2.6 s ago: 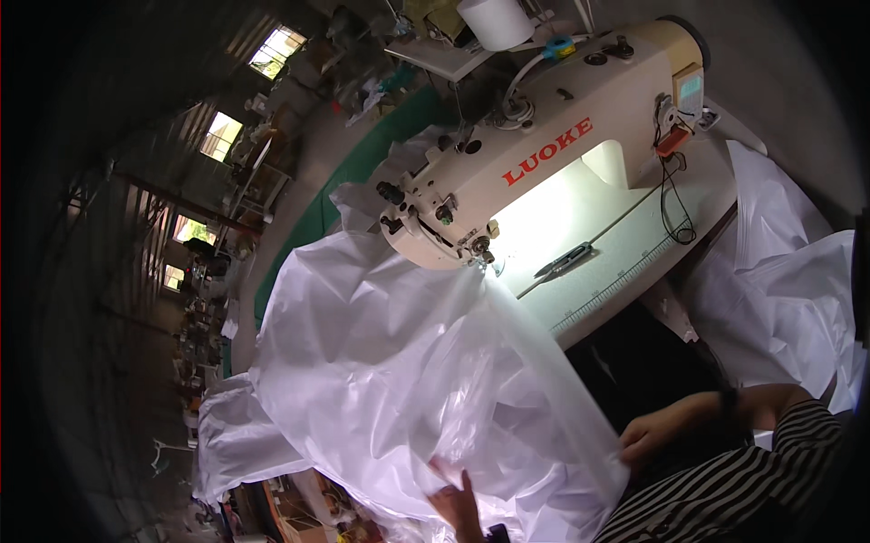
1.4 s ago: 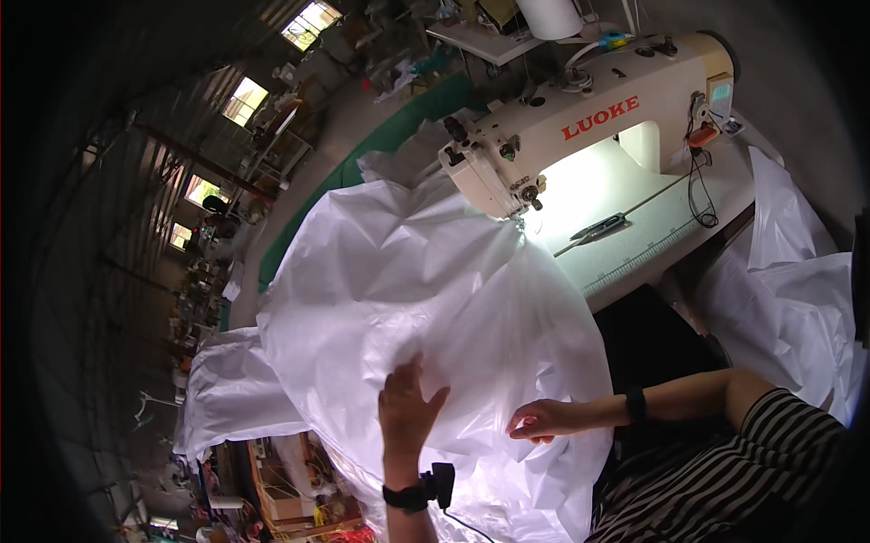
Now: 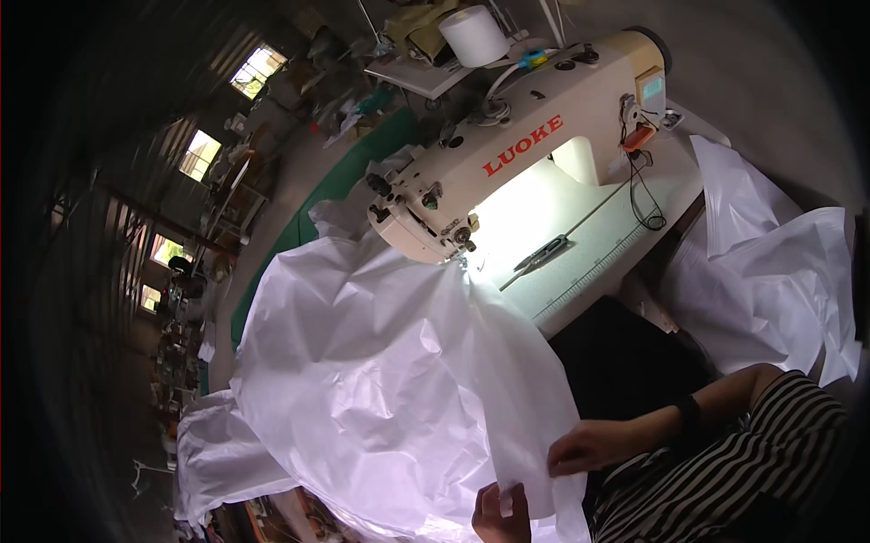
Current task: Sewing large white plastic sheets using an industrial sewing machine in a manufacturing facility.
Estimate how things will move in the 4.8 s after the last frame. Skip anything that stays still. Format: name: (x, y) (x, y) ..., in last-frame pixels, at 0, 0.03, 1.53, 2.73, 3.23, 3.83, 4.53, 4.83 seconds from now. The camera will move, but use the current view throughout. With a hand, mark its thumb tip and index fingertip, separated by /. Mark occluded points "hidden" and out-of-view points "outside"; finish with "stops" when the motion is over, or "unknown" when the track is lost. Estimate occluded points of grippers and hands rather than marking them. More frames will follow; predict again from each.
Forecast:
left hand: (513, 488)/(500, 484) (512, 488)/(500, 484) (439, 532)/(440, 529) (509, 501)/(502, 495) (429, 499)/(422, 496) (535, 495)/(535, 491) (561, 488)/(559, 482) (575, 481)/(573, 479)
right hand: (558, 473)/(553, 465) (556, 480)/(548, 475) (556, 466)/(565, 464) (533, 539)/(527, 533) (588, 474)/(574, 473) (614, 524)/(597, 525) (615, 536)/(609, 528) (609, 535)/(600, 531)

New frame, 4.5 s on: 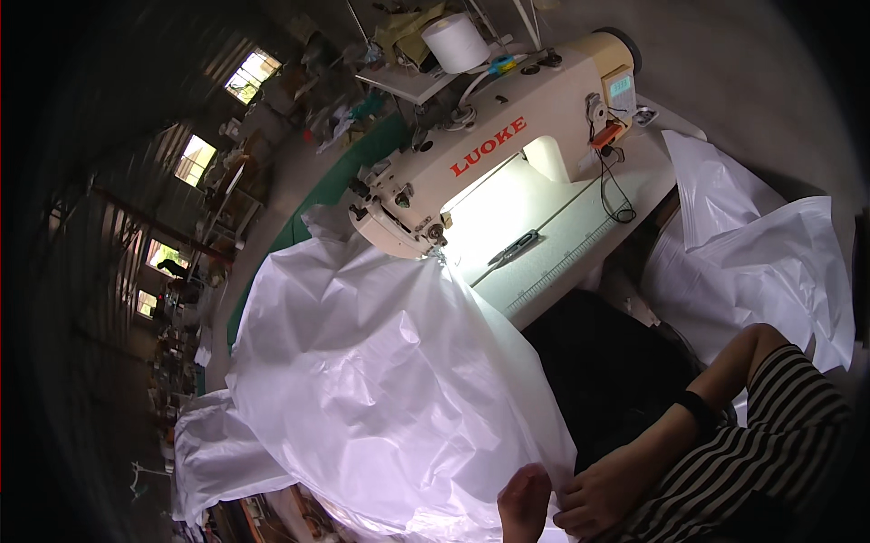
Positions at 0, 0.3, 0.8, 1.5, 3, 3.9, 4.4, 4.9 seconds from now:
large white plastic sheet: (394, 380) (394, 385) (371, 366) (365, 354) (375, 354) (402, 319) (388, 329) (388, 329)
left hand: (539, 475)/(537, 470) (552, 468)/(551, 467) (569, 458)/(568, 452) (551, 439)/(548, 434) (410, 395)/(398, 393) (525, 368)/(522, 352) (695, 342)/(698, 356) (740, 336)/(749, 322)
right hand: (593, 524)/(586, 515) (588, 523)/(578, 519) (499, 356)/(493, 348) (489, 309)/(475, 288) (482, 315)/(467, 288) (466, 270)/(467, 268) (619, 211)/(628, 211) (753, 398)/(750, 418)

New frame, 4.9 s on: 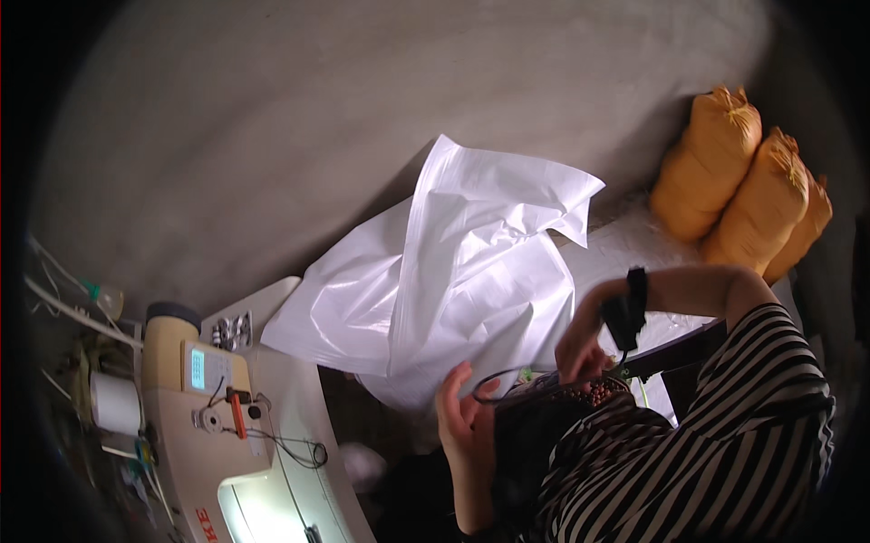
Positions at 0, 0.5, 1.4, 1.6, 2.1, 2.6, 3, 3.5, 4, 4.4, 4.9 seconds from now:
black cable: (523, 380) (510, 193) (352, 321) (323, 301) (415, 55) hidden hidden hidden hidden hidden hidden
left hand: (496, 402)/(488, 382) (555, 478)/(556, 454) (645, 421)/(659, 398) (640, 420)/(653, 395) (646, 425)/(657, 398) (639, 424)/(646, 393) outside outside outside outside (689, 511)/(689, 493)
right hand: (570, 378)/(589, 379) (433, 138)/(463, 168) (265, 246)/(297, 271) (246, 227)/(278, 253) outside/(329, 1) outside/(265, 21) (440, 408)/(424, 409) outside outside outside/(505, 533) (492, 512)/(485, 513)

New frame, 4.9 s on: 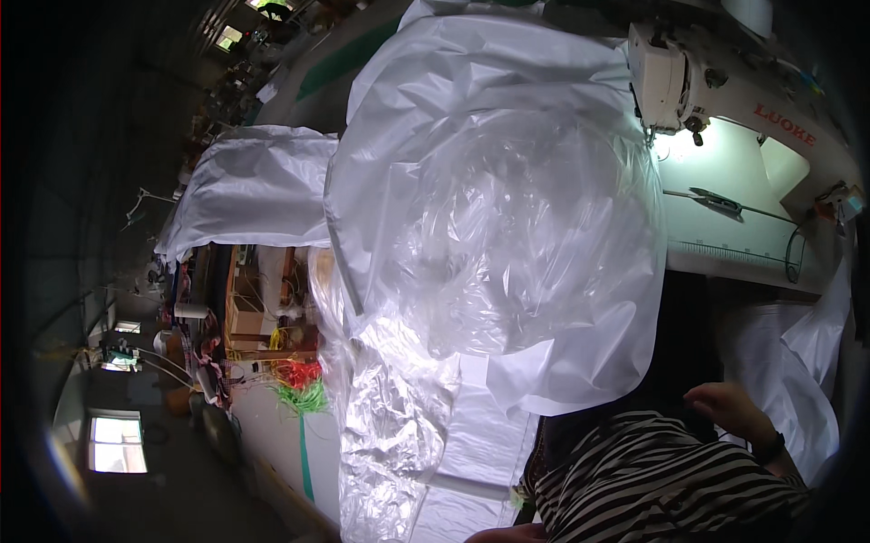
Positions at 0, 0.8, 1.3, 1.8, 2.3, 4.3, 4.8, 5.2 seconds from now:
black cable: hidden hidden hidden (511, 495) (511, 495) (585, 421) (575, 422) (583, 425)
left hand: (520, 541)/(532, 542) (509, 497)/(514, 494) (668, 364)/(663, 355) (752, 140)/(740, 145) (734, 460)/(741, 448) (613, 429)/(582, 413) (611, 414)/(583, 402) (610, 420)/(584, 407)
right hand: (695, 405)/(691, 395) (683, 401)/(674, 393) (698, 434)/(687, 413) (583, 443)/(563, 430) (600, 412)/(593, 405) (650, 412)/(637, 398) (630, 417)/(611, 411) (633, 409)/(634, 403)

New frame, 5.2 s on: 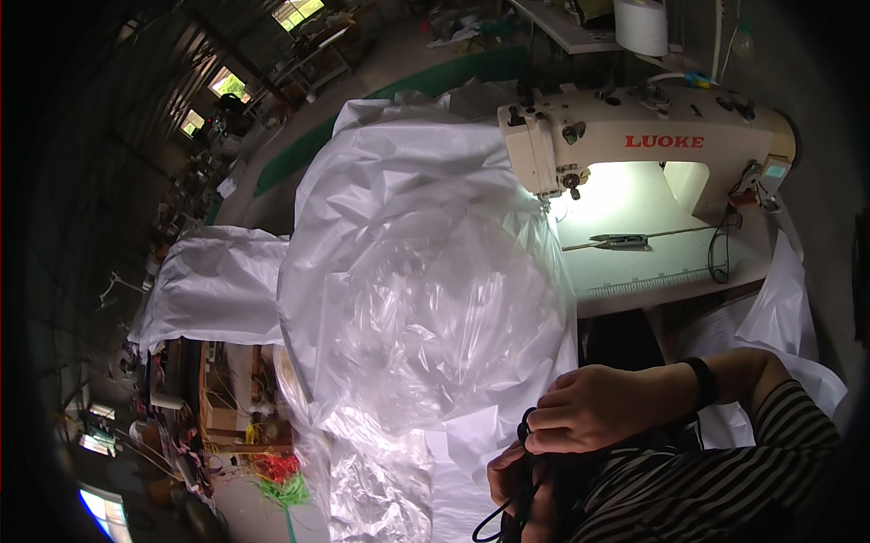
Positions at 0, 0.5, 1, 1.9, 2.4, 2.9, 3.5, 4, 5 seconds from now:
black cable: (523, 468) (500, 462) (472, 464) (505, 486) (482, 493) (496, 466) outside outside (477, 454)
left hand: (544, 459)/(520, 452) (502, 463)/(482, 462) (486, 490)/(445, 461) (524, 446)/(476, 428) (489, 464)/(510, 440) (524, 435)/(537, 427) (566, 457)/(569, 433) (565, 458)/(571, 431) (453, 412)/(452, 389)
right hand: (546, 443)/(545, 437) (546, 444)/(524, 441) (572, 426)/(561, 426) (533, 454)/(511, 451) (513, 472)/(502, 475) outside outside outside outside

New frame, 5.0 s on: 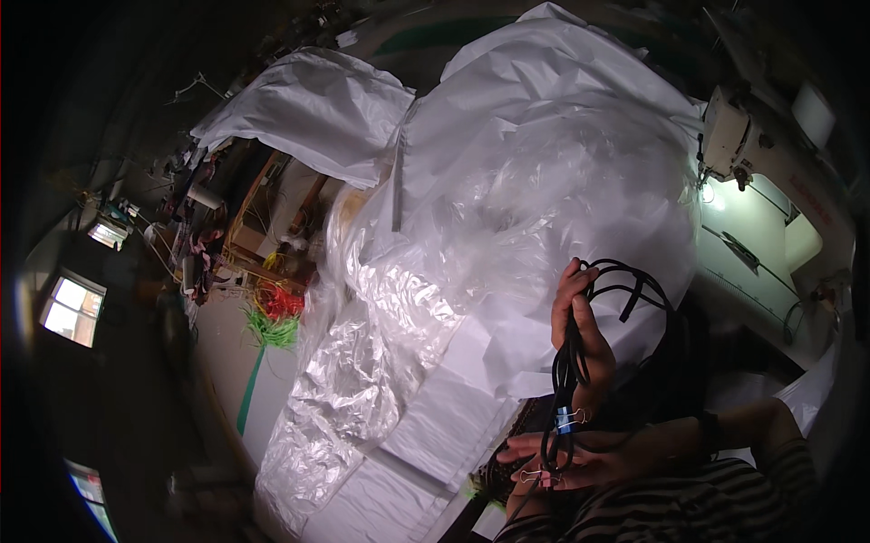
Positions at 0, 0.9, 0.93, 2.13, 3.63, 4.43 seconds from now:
black cable: (571, 356) (570, 358) (571, 357) (608, 360) (544, 418) (731, 340)
left hand: (576, 299)/(579, 278) (567, 302)/(578, 286) (569, 302)/(580, 287) (621, 378)/(593, 328) (572, 465)/(555, 423) (698, 359)/(725, 262)
right hand: (554, 490)/(524, 475) (591, 477)/(565, 475) (590, 476)/(565, 473) (605, 322)/(611, 294) (723, 380)/(718, 372) (708, 425)/(722, 406)

